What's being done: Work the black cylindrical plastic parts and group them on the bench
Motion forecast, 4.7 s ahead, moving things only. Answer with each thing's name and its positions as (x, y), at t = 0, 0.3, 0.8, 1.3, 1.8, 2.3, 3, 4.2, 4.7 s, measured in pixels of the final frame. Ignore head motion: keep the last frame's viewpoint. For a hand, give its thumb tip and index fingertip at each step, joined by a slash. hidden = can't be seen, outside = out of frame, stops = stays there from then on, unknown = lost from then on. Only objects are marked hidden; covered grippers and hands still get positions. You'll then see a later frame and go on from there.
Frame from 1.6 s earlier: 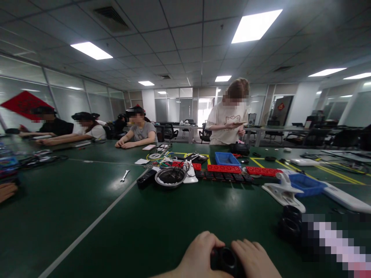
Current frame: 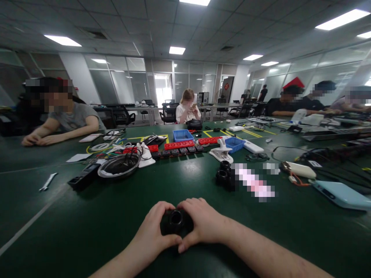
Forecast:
black cylindrical plastic fitting: (176, 220) (175, 229) (138, 209) (64, 204) (58, 205) (58, 205) (58, 205) (62, 205) (63, 205)
black plastic ring nut: (176, 223) (177, 225) (179, 213) (179, 213) (174, 213) (181, 208) (41, 195) (61, 200) (62, 201)
left hand: (179, 235)/(176, 212) (179, 236)/(177, 223) (144, 220)/(138, 206) (69, 207)/(62, 200) (171, 232)/(171, 198) (188, 220)/(187, 204) (55, 198)/(51, 187) (71, 198)/(67, 193) (126, 216)/(128, 195)
right hand: (179, 247)/(179, 212) (172, 242)/(170, 209) (179, 212)/(177, 205) (179, 213)/(180, 193) (189, 192)/(188, 184) (190, 193)/(187, 189) (186, 200)/(186, 195) (195, 186)/(192, 184) (221, 164)/(227, 164)

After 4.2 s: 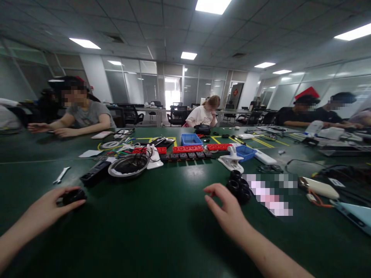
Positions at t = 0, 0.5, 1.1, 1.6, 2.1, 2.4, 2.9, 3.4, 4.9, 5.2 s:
black cylindrical plastic fitting with nut: (236, 178) (237, 181) (174, 238) (177, 239) (177, 238) (174, 235) (176, 238) (176, 226) (178, 228) (178, 233)
left hand: (83, 195)/(79, 189) (136, 221)/(139, 199) (167, 272)/(166, 212) (179, 261)/(172, 232) (176, 260)/(178, 228) (174, 252)/(172, 231) (178, 265)/(180, 232) (177, 240)/(180, 220) (181, 244)/(179, 222) (176, 254)/(183, 224)
right hand: (209, 197)/(205, 195) (232, 174)/(239, 175) (183, 251)/(165, 214) (175, 266)/(180, 238) (183, 256)/(178, 237) (170, 260)/(181, 234) (183, 258)/(181, 240) (180, 253)/(177, 223) unknown

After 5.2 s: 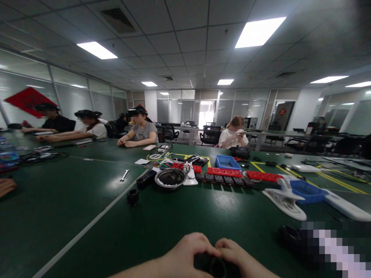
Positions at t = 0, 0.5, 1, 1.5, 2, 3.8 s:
black cylindrical plastic fitting with nut: (217, 267) (216, 263) (216, 273) (215, 268) (216, 275) (217, 269)
left hand: outside/(224, 257) outside/(214, 254) outside/(222, 265) outside/(220, 260) (206, 243)/(209, 226) unknown
right hand: outside/(211, 269) outside/(222, 269) outside/(219, 277) outside/(218, 265) outside/(213, 257) unknown

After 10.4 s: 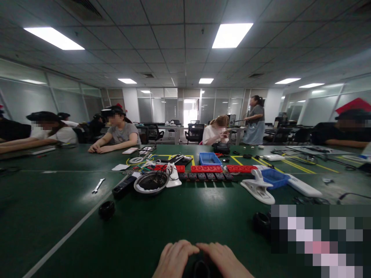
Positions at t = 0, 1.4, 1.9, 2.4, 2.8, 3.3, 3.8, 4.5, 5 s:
black cylindrical plastic fitting with nut: (201, 269) (204, 276) (203, 272) outside (204, 275) outside outside outside (203, 276)
left hand: outside/(198, 254) outside/(209, 264) outside/(198, 262) outside/(204, 275) outside/(199, 270) outside/(206, 277) outside/(208, 265) outside/(209, 268) outside/(199, 270)
right hand: outside/(194, 249) outside outside/(204, 271) outside outside/(204, 270) outside outside outside outside

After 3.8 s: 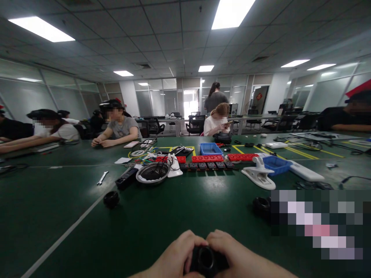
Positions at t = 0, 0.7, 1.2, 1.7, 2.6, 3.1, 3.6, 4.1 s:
black cylindrical plastic fitting with nut: (205, 259) (203, 258) (203, 255) (205, 264) (206, 271) (206, 260) (204, 255) (206, 258)
left hand: outside/(208, 245) outside/(208, 248) (200, 276)/(200, 249) outside/(203, 256) outside/(205, 265) outside/(203, 240) (203, 275)/(201, 249) outside/(205, 252)
right hand: outside/(205, 264) outside/(201, 257) outside/(208, 257) outside/(205, 263) outside/(211, 269) outside/(197, 242) outside/(211, 258) outside/(208, 257)

